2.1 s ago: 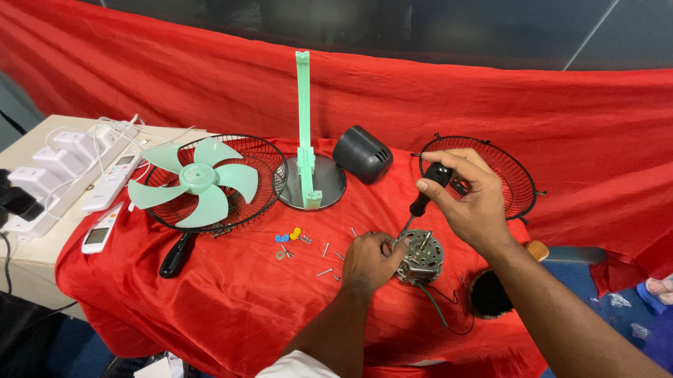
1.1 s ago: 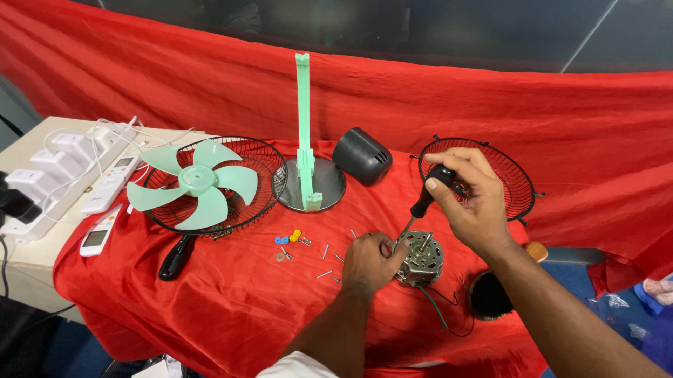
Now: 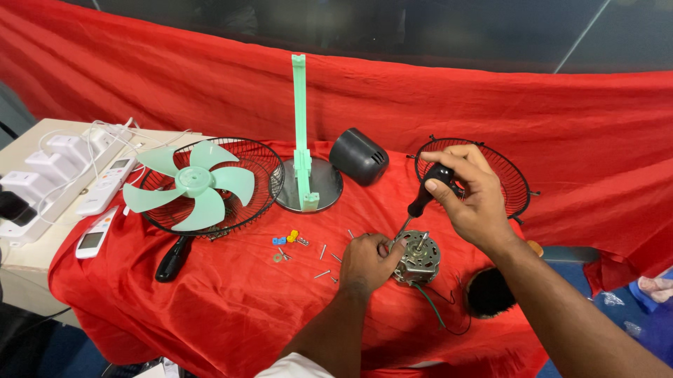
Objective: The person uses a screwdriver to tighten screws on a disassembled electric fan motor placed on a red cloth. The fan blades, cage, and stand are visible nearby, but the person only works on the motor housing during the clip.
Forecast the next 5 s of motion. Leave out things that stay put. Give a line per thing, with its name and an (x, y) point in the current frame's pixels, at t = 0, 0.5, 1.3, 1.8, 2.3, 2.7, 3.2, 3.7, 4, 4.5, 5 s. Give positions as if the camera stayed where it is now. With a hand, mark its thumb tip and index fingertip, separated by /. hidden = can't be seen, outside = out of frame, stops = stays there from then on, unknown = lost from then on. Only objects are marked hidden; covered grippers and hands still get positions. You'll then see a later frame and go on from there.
left hand: (403, 244)/(388, 253) (404, 243)/(388, 252) (403, 244)/(387, 254) (403, 244)/(388, 252) (385, 242)/(386, 246) (387, 244)/(388, 245) (387, 245)/(387, 247) (387, 245)/(387, 247) (387, 246)/(388, 247) (387, 245)/(387, 247) (400, 245)/(385, 257)
right hand: (427, 185)/(426, 158) (436, 183)/(428, 155) (435, 182)/(430, 151) (431, 179)/(428, 159) (432, 181)/(430, 159) (435, 181)/(426, 155) (431, 180)/(429, 157) (424, 182)/(428, 156) (433, 175)/(432, 150) (425, 178)/(430, 154) (438, 173)/(427, 148)

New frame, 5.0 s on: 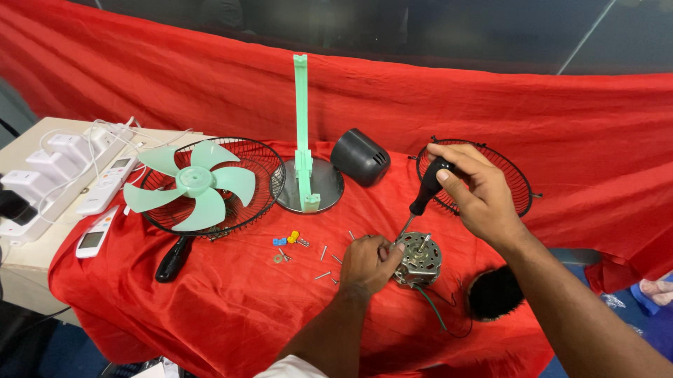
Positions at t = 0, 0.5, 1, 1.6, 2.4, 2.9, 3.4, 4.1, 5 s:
black-handled screwdriver: (422, 201) (422, 202) (423, 200) (423, 202) (421, 200) (420, 198) (417, 204) (413, 202) (409, 205)
left hand: (401, 246)/(387, 258) (410, 255)/(387, 257) (409, 244)/(387, 257) (410, 244)/(386, 258) (437, 291)/(398, 214) (437, 280)/(411, 233) (439, 283)/(406, 228) (434, 272)/(407, 233) (433, 275)/(405, 235)
right hand: (441, 174)/(430, 149) (430, 176)/(432, 154) (444, 175)/(435, 146) (430, 180)/(436, 156) (433, 187)/(419, 160) (423, 185)/(422, 159) (430, 195)/(411, 169) (423, 193)/(421, 167) (419, 201)/(405, 183)

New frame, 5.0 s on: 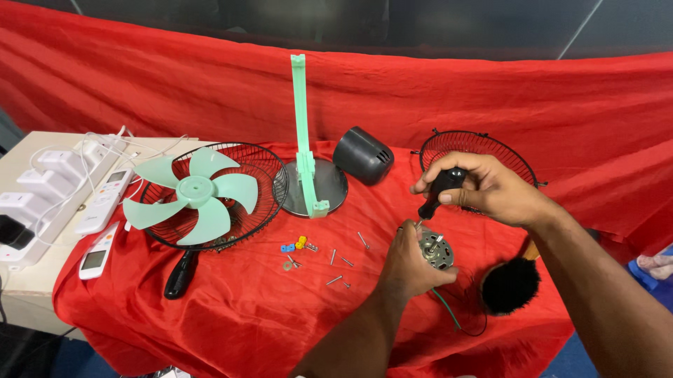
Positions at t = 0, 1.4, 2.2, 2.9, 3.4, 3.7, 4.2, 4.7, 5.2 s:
black-handled screwdriver: (432, 204) (431, 200) (433, 204) (432, 196) (432, 197) (433, 198) (441, 203) (461, 198) (471, 192)
metal fan motor with wires: (433, 253) (433, 254) (434, 252) (435, 256) (439, 252) (440, 255) (440, 257) (451, 255) (446, 246)
left hand: (454, 270)/(422, 232) (454, 273)/(421, 231) (454, 274)/(424, 234) (451, 274)/(420, 234) (452, 274)/(421, 236) (453, 272)/(425, 232) (463, 281)/(409, 224) (456, 272)/(419, 210) (452, 261)/(417, 202)
right hand: (442, 199)/(428, 182) (438, 191)/(432, 170) (434, 187)/(438, 169) (433, 188)/(434, 172) (427, 190)/(433, 175) (427, 186)/(434, 167) (437, 190)/(447, 170) (461, 183)/(474, 155) (474, 176)/(489, 150)

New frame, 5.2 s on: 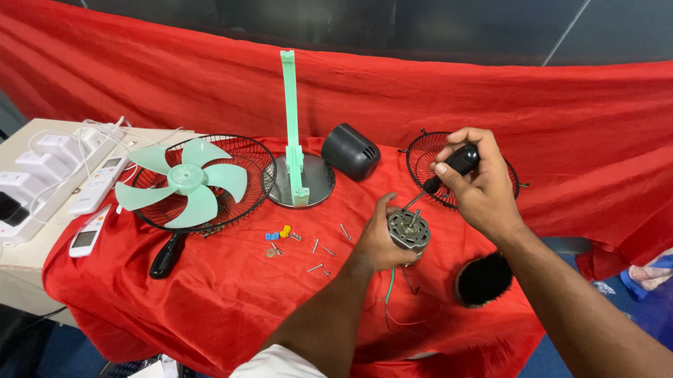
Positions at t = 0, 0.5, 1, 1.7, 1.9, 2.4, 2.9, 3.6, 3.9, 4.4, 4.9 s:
black-handled screwdriver: (435, 182) (427, 191) (439, 182) (438, 193) (438, 194) (445, 202) stops
long silver screw: (346, 232) (346, 232) (346, 232) (346, 232) (346, 232) hidden hidden (381, 233) (382, 236) hidden hidden
left hand: (422, 252)/(393, 195) (412, 256)/(384, 212) (412, 264)/(379, 225) (330, 249)/(325, 235) (335, 237)/(335, 227) (350, 228)/(346, 220) (349, 229)/(340, 219) (384, 238)/(384, 231) (385, 241)/(384, 233) (371, 250)/(364, 232) (351, 238)/(351, 233)
right hand: (439, 167)/(452, 141) (425, 183)/(434, 154) (442, 163)/(459, 137) (441, 170)/(461, 147) (442, 172)/(462, 149) (452, 188)/(475, 167) (446, 193)/(467, 171) stops

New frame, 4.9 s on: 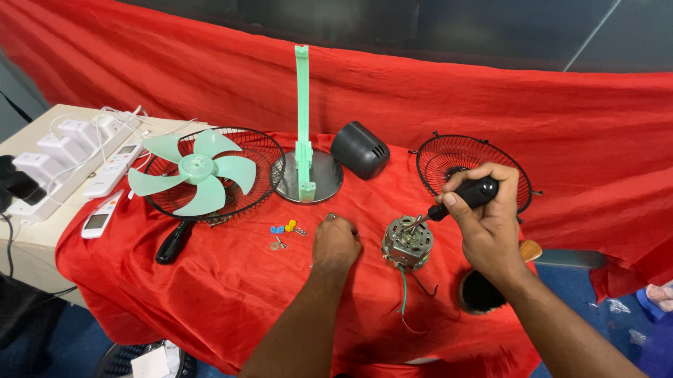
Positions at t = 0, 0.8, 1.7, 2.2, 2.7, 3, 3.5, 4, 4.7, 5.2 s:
black-handled screwdriver: (444, 208) (442, 206) (443, 206) (441, 209) (442, 209) (443, 209) (442, 204) (433, 203) (424, 208) (417, 206)
left hand: (352, 238)/(353, 233) (358, 235)/(358, 229) (371, 246)/(375, 256) (377, 253)/(379, 252) (372, 245)/(380, 248) (387, 220)/(383, 245) (398, 229)/(379, 245) (395, 231)/(380, 252) (402, 228)/(392, 243) (402, 230)/(389, 251)
right hand: (448, 197)/(473, 177) (445, 195)/(470, 175) (445, 195)/(470, 175) (443, 199)/(468, 177) (445, 196)/(471, 176) (448, 196)/(473, 176) (450, 191)/(472, 161) (440, 188)/(461, 153) (425, 196)/(438, 162) (413, 197)/(417, 155)

